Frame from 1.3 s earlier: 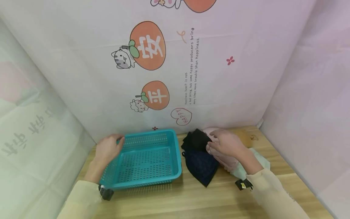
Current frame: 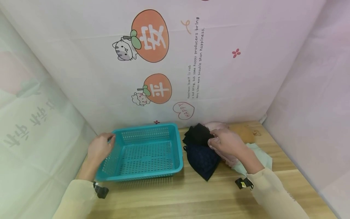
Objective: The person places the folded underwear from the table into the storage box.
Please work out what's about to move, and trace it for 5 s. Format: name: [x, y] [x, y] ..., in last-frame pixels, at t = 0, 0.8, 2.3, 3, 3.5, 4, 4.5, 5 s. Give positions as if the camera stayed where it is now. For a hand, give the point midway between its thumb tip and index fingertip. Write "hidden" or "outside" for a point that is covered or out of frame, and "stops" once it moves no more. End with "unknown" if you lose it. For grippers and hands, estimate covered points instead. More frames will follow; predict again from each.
left hand: [118, 136] [112, 139] [108, 144] stops
right hand: [214, 137] [213, 138] [212, 146] [212, 148] [211, 148] [211, 151] stops

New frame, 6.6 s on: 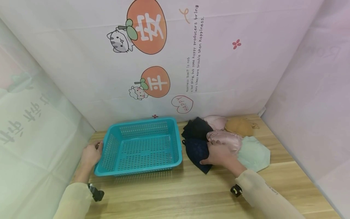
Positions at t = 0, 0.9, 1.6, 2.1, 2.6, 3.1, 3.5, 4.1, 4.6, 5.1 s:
navy blue lace bra: [199, 153] [196, 153] [194, 155] [194, 153] [197, 148] [198, 141] [197, 136] [186, 134] [178, 135] [170, 137]
right hand: [208, 153] [207, 155] [204, 157] [206, 155] [209, 152] [210, 143] [209, 140] [199, 139] [192, 139] [183, 140]

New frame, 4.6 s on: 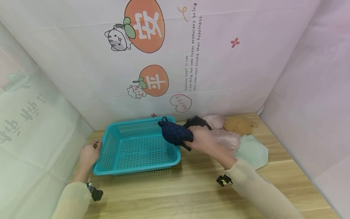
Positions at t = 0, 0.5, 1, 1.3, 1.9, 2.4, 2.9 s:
navy blue lace bra: [177, 134] [169, 136] [159, 138] [155, 140] [152, 145] [151, 149] [151, 152]
right hand: [190, 138] [182, 139] [172, 141] [168, 142] [165, 146] [164, 149] [164, 151]

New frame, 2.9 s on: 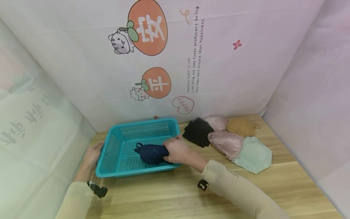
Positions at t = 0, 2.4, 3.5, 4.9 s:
right hand: [167, 152] [195, 137] [212, 138] [220, 137]

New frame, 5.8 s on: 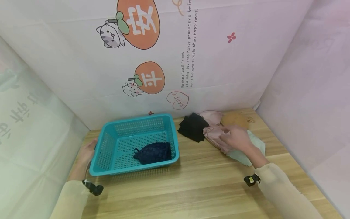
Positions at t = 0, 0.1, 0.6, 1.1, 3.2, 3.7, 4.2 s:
pink satin bra: [219, 138] [219, 138] [219, 138] [218, 138] [215, 137] [215, 134] [212, 132]
right hand: [224, 132] [225, 132] [227, 134] [228, 133] [227, 142] [226, 139] [223, 136]

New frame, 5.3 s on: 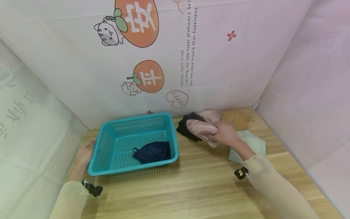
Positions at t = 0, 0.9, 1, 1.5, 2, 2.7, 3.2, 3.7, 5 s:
pink satin bra: [203, 130] [195, 127] [194, 127] [190, 126] [185, 125] [180, 125] [176, 125] [173, 124] [161, 125]
right hand: [215, 134] [208, 131] [207, 131] [202, 130] [198, 129] [193, 128] [189, 128] [185, 127] [176, 127]

